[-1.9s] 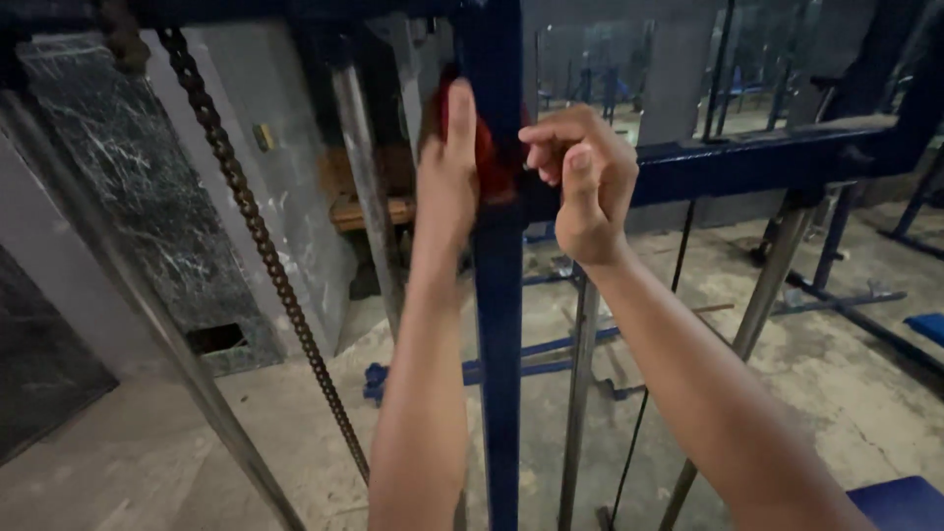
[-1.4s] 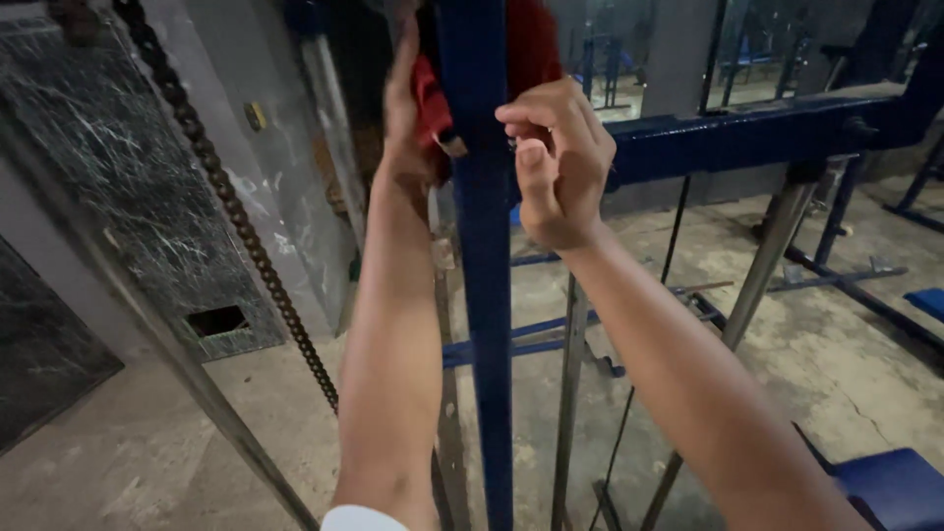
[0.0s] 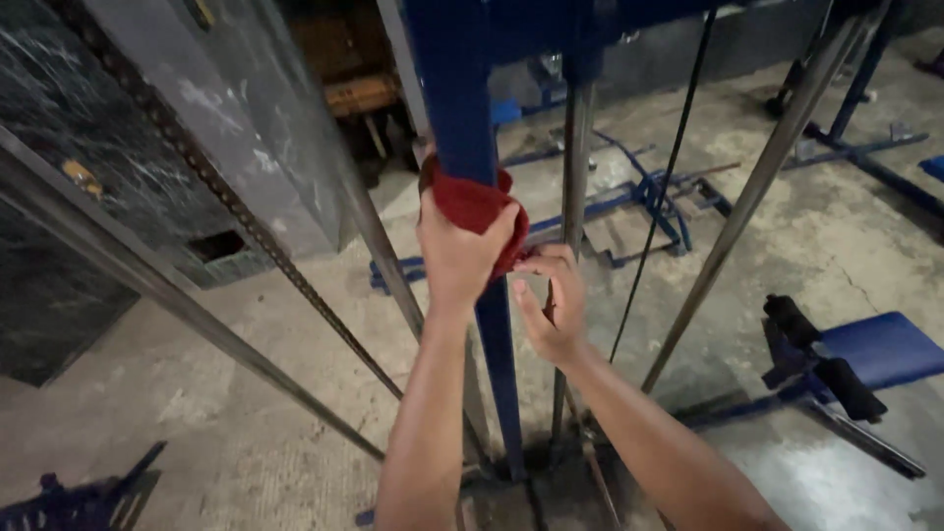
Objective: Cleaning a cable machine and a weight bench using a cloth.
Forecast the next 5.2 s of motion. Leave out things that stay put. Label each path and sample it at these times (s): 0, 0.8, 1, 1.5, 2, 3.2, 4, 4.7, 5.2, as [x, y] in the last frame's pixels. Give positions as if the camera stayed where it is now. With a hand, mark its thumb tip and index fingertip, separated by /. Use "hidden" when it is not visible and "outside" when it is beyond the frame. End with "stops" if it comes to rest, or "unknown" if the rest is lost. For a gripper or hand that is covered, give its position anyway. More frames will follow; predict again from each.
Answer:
red cloth: [479, 211] [472, 236] [482, 233] [497, 323] [483, 323] [490, 196] [494, 250] [499, 252] [452, 252]
left hand: [513, 204]/[445, 159] [460, 188]/[437, 159] [466, 194]/[447, 178] [481, 330]/[451, 295] [484, 349]/[483, 321] [419, 246]/[409, 183] [439, 281]/[446, 244] [431, 302]/[450, 260] [442, 322]/[457, 287]
right hand: [518, 281]/[523, 268] [481, 351]/[488, 312] [492, 344]/[493, 316] [508, 329]/[505, 294] [504, 360]/[513, 321] [455, 232]/[484, 174] [460, 276]/[490, 220] [492, 282]/[500, 214] [432, 236]/[487, 163]

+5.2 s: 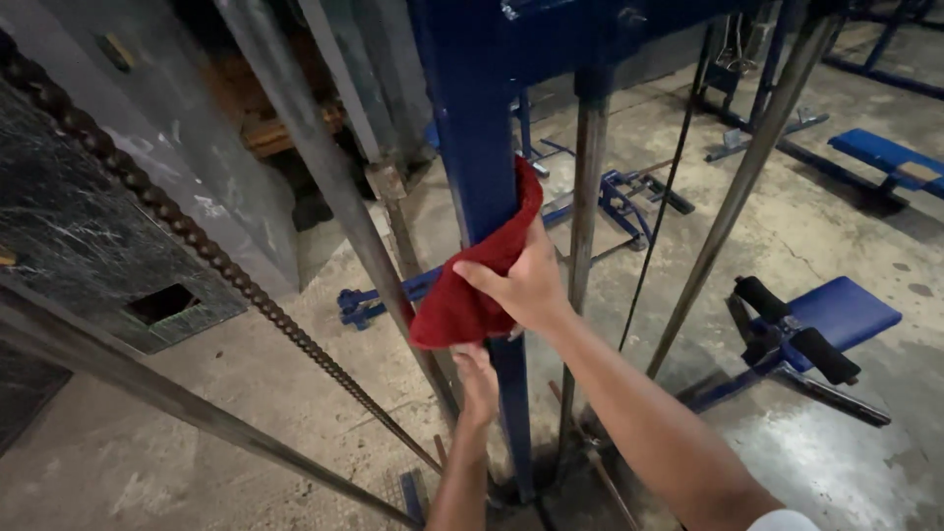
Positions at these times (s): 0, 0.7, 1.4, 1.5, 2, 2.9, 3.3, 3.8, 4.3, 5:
red cloth: [479, 280] [504, 319] [515, 313] [513, 317] [512, 321] [501, 287] [510, 315] [512, 328] [515, 357] [513, 404]
left hand: [457, 352]/[462, 312] [464, 333]/[478, 318] [460, 315]/[464, 288] [457, 321]/[462, 294] [460, 331]/[467, 323] [480, 313]/[446, 299] [481, 327]/[472, 294] [489, 346]/[489, 316] [498, 381]/[488, 354] [500, 429]/[492, 407]
right hand: [457, 266]/[503, 183] [481, 340]/[502, 288] [509, 322]/[502, 264] [509, 324]/[501, 268] [506, 316]/[494, 281] [479, 307]/[478, 285] [484, 322]/[483, 299] [488, 338]/[488, 320] [494, 368]/[498, 352] [501, 407]/[500, 398]

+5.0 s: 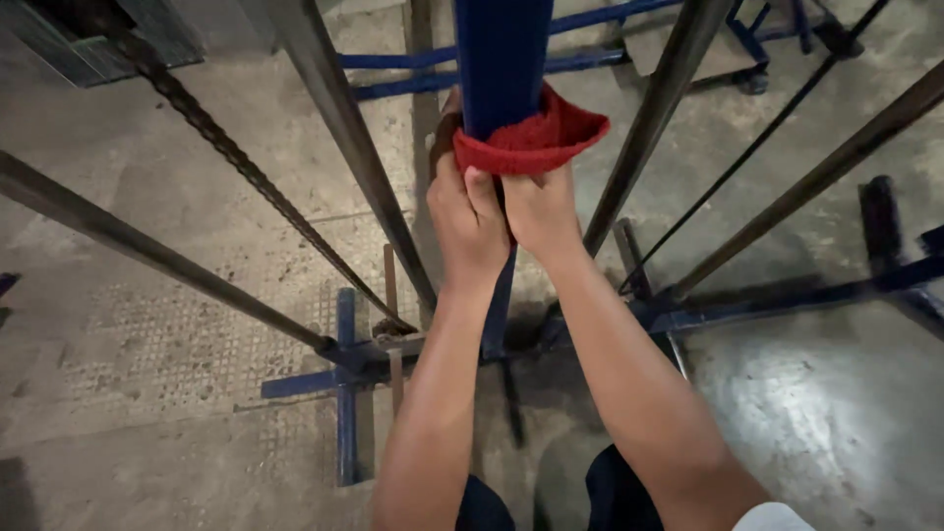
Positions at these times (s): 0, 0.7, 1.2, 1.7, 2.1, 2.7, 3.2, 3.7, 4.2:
red cloth: [527, 143] [501, 307] [500, 317] [499, 333] [494, 337] [493, 330] [494, 342] [488, 340] [539, 332]
left hand: [478, 168]/[477, 141] [488, 315]/[482, 284] [475, 315]/[476, 291] [503, 330]/[483, 311] [485, 339]/[460, 340] [488, 339]/[473, 317] [495, 346]/[476, 334] [490, 344]/[483, 329] [557, 342]/[559, 336]
right hand: [496, 151]/[500, 135] [493, 305]/[495, 281] [488, 321]/[483, 305] [492, 339]/[485, 336] [494, 343]/[487, 338] [498, 337]/[490, 321] [494, 352]/[487, 338] [493, 351]/[492, 335] [567, 378]/[573, 370]

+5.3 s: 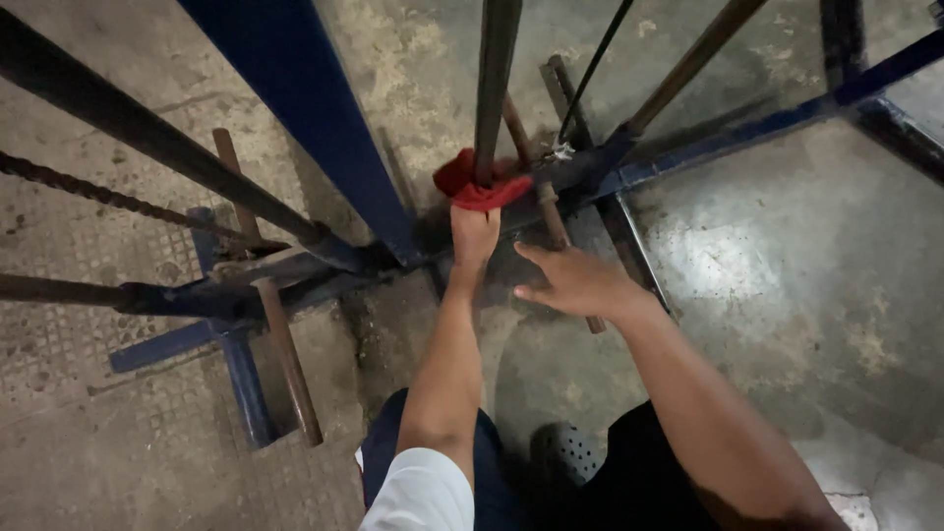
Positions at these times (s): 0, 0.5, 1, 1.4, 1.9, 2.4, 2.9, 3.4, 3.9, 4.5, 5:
red cloth: [481, 184] [489, 211] [489, 208] [488, 213] [552, 194] [511, 193] [556, 178] [569, 183] [622, 167] [628, 122] [601, 186]
left hand: [491, 199]/[495, 181] [497, 224]/[500, 212] [506, 223]/[511, 208] [525, 213]/[505, 198] [465, 228]/[467, 231] [453, 202]/[455, 176] [467, 192]/[471, 195] [487, 207]/[488, 212] [488, 206]/[464, 178] [487, 212]/[467, 206] [485, 209]/[466, 217]
right hand: [519, 298]/[521, 247] [516, 283]/[518, 237] [513, 255]/[515, 234] [505, 230]/[500, 223] [577, 168]/[565, 162] [534, 175]/[520, 168] [595, 146]/[579, 144] [634, 152]/[609, 140] [653, 146]/[632, 127] [666, 123]/[637, 109] [592, 182]/[636, 166]

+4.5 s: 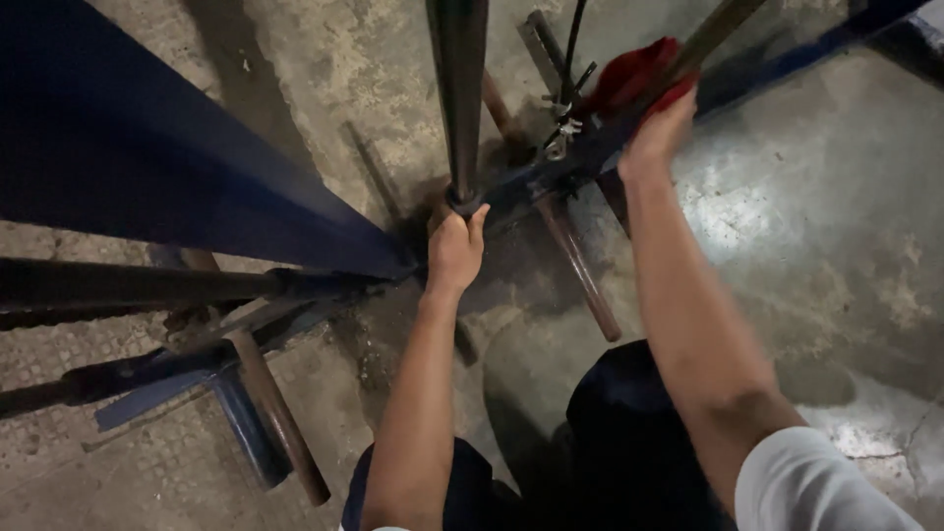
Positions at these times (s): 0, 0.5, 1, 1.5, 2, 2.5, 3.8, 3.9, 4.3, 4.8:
red cloth: [637, 80] [608, 155] [606, 131] [592, 132] [569, 156] [548, 184] [520, 213] [518, 214] [502, 219] [510, 216]
left hand: [483, 207]/[459, 201] [480, 203]/[460, 213] [481, 205]/[465, 227] [482, 202]/[448, 174] [481, 202]/[455, 179] [478, 207]/[471, 181] [474, 209]/[480, 194] [478, 218]/[469, 189] [490, 226]/[463, 185] [475, 203]/[470, 213]
right hand: [685, 77]/[647, 63] [597, 152]/[646, 128] [590, 130]/[574, 136] [592, 115]/[559, 122] [573, 143]/[554, 152] [532, 162]/[497, 165] [455, 216]/[457, 209] [459, 208]/[449, 207] [457, 213]/[447, 212] [475, 206]/[455, 203]

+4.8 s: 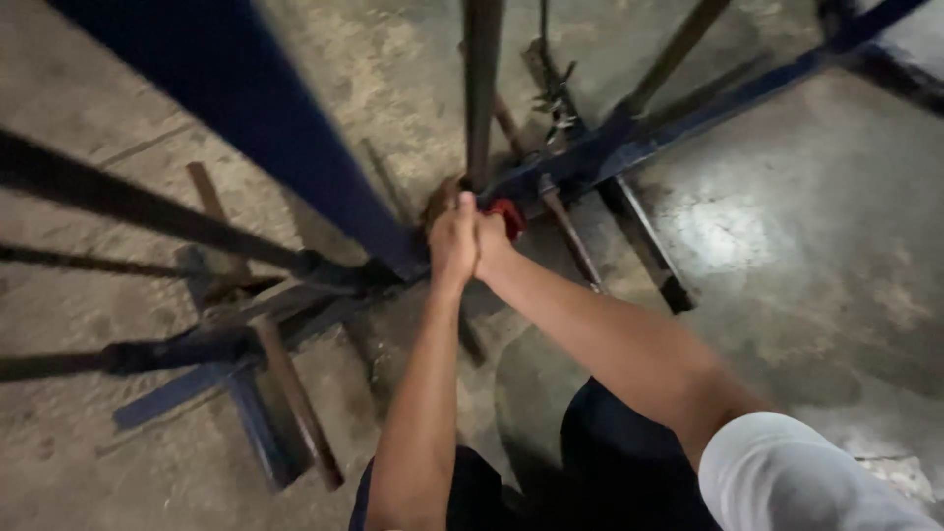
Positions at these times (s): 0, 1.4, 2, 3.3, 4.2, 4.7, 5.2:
red cloth: [504, 218] [494, 344] outside hidden hidden hidden hidden
left hand: [471, 199]/[467, 212] [432, 359]/[456, 354] [564, 423]/[491, 374] unknown
right hand: [472, 209]/[454, 208] [540, 372]/[515, 367] unknown

